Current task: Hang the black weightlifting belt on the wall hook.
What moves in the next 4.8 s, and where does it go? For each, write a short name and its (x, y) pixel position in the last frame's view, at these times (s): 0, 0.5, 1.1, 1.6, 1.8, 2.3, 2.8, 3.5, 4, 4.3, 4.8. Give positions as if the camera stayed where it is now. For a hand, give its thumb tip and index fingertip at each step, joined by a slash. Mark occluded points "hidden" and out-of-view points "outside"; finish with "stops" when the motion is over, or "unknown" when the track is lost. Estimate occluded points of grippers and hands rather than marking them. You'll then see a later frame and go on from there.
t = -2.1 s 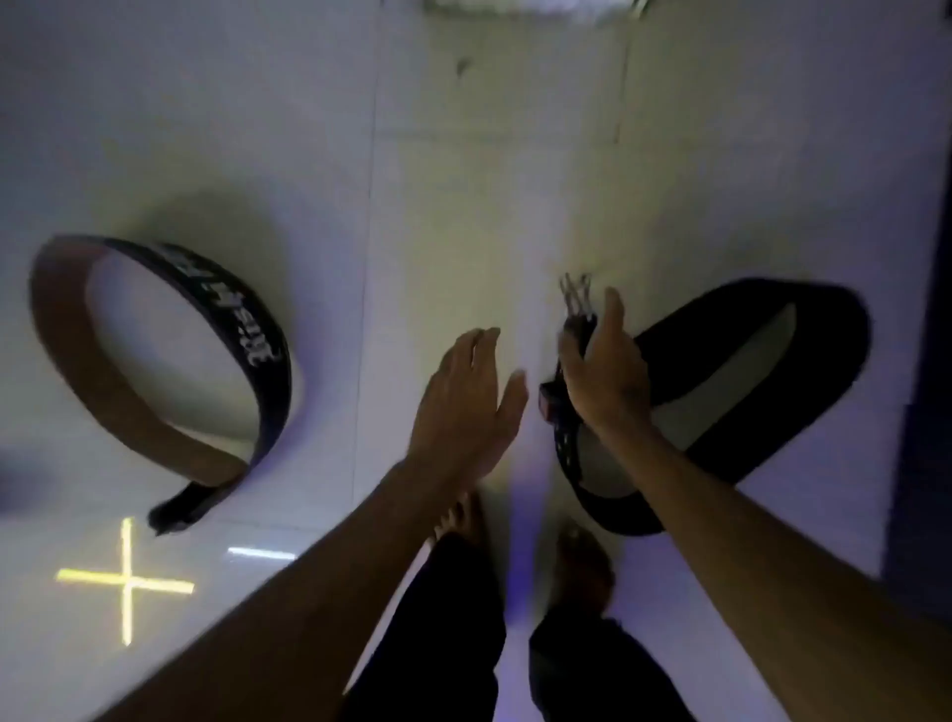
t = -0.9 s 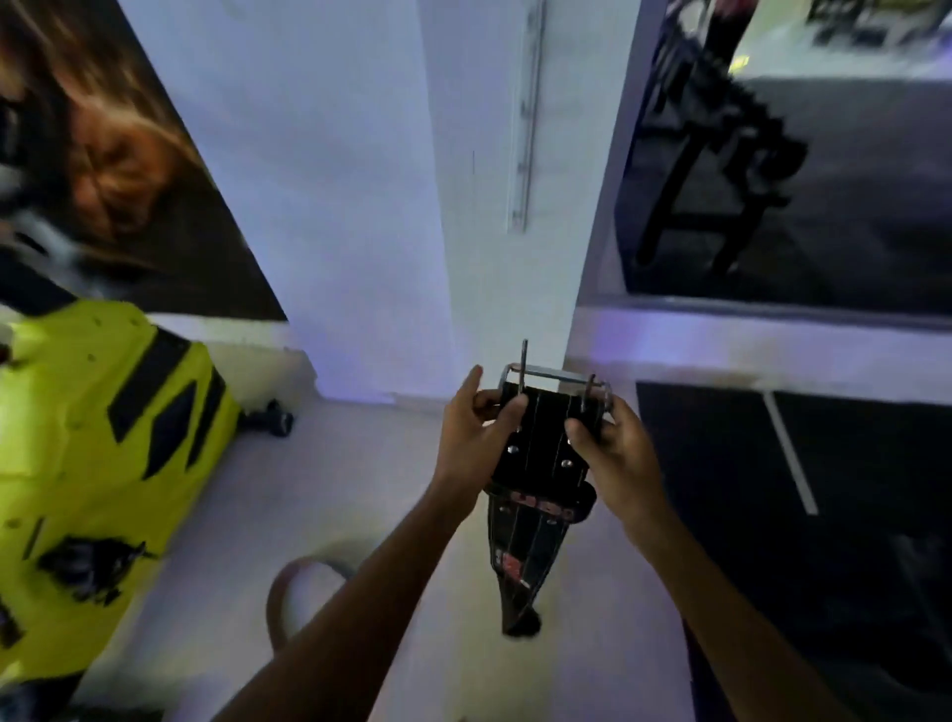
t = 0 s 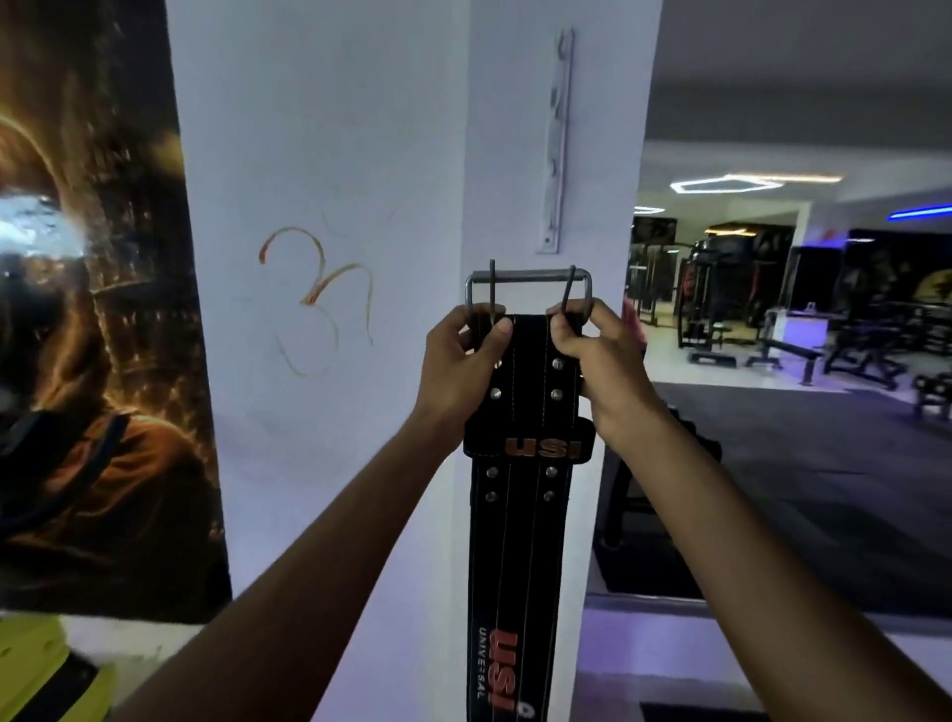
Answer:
black USI weightlifting belt: (518, 536) (571, 420) (588, 424) (583, 429) (582, 431) (583, 425) (591, 436) (596, 478) (604, 466) (604, 448) (564, 393)
left hand: (503, 323)/(505, 319) (578, 182)/(576, 182) (574, 196)/(572, 196) (579, 206)/(579, 206) (575, 210)/(575, 210) (558, 215)/(557, 218) (554, 278)/(573, 300) (573, 429)/(572, 419) (568, 373)/(546, 363) (574, 268)/(559, 235) (540, 226)/(535, 212)
right hand: (548, 320)/(548, 318) (621, 280)/(618, 265) (579, 521)/(588, 520) (566, 531)/(567, 525) (572, 503)/(576, 493) (610, 235)/(614, 221) (615, 234)/(620, 227) (616, 283)/(621, 275) (632, 287)/(653, 280) (614, 270)/(647, 277) (586, 225)/(601, 204)

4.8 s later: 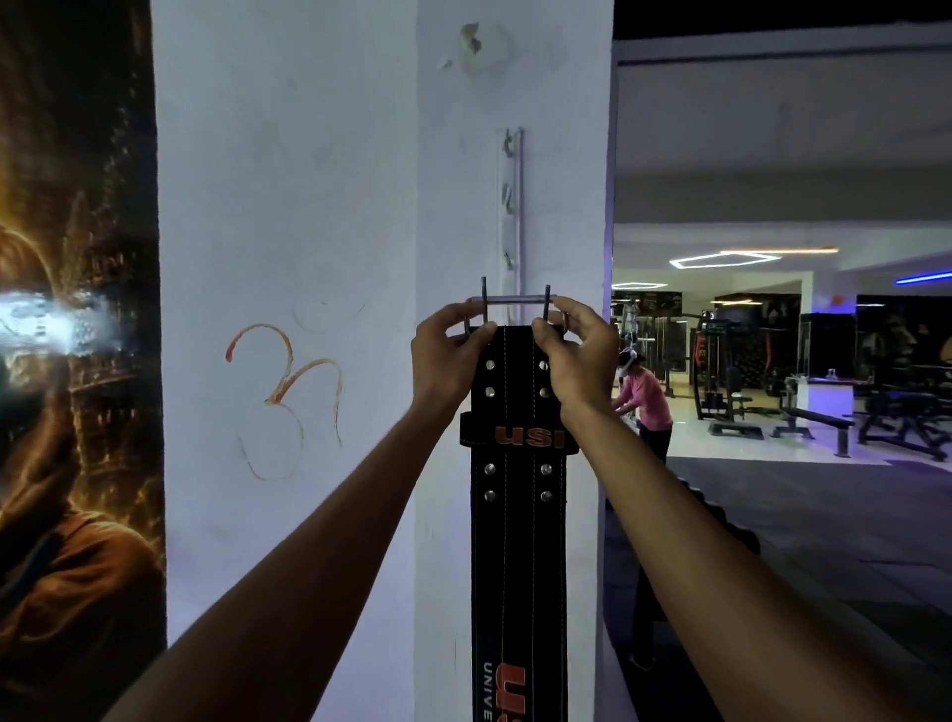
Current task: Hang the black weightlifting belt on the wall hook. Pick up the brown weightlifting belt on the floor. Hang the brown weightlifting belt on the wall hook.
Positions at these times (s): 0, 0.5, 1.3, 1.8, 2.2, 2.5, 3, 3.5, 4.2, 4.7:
black USI weightlifting belt: (518, 536) (480, 435) outside stops
left hand: (488, 326)/(482, 310) (485, 333)/(466, 309) (480, 448)/(464, 426) outside outside unknown
right hand: (541, 323)/(558, 299) (538, 322)/(542, 310) (543, 452)/(544, 441) outside outside unknown

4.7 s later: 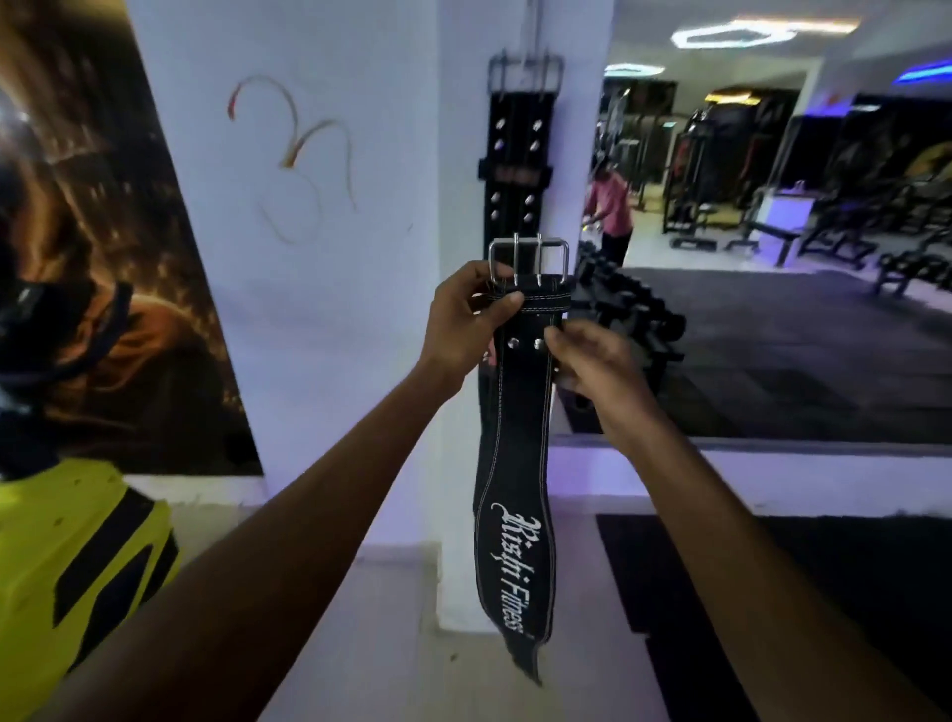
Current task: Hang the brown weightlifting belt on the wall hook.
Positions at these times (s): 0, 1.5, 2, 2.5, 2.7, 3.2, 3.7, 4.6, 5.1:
brown-lined Rishi Fitness belt: (518, 476) (571, 313) (580, 315) (573, 313) (578, 307) (572, 334) (574, 337) (609, 308) (559, 263)
left hand: (514, 303)/(510, 285) outside outside (585, 51)/(564, 25) (559, 252)/(558, 247) (567, 305)/(557, 311) (555, 239)/(549, 276) (616, 67)/(628, 58) (552, 72)/(562, 55)
right hand: (549, 336)/(541, 338) (605, 352)/(606, 342) (708, 36)/outside (637, 21)/outside (639, 31)/outside (628, 72)/(650, 30) (632, 95)/(655, 49) (662, 87)/(675, 22) (587, 67)/(589, 59)

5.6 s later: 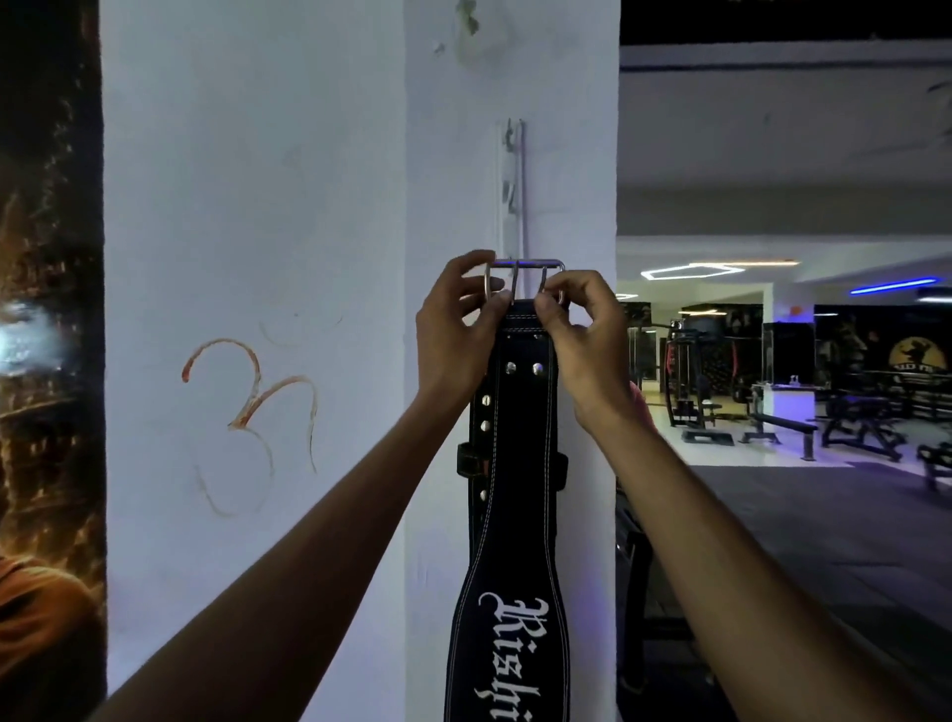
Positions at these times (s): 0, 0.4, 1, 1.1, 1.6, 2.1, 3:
brown-lined Rishi Fitness belt: (515, 514) (522, 433) (518, 403) (517, 402) (513, 414) (514, 416) (515, 425)
left hand: (504, 295)/(497, 263) (505, 219)/(490, 198) (500, 190)/(483, 184) (501, 189)/(486, 185) (502, 201)/(484, 199) (512, 196)/(489, 231) (492, 282)/(484, 271)
right hand: (541, 299)/(547, 289) (534, 211)/(549, 199) (519, 182)/(533, 188) (520, 183)/(533, 188) (520, 196)/(532, 215) (520, 193)/(536, 211) (538, 316)/(550, 280)

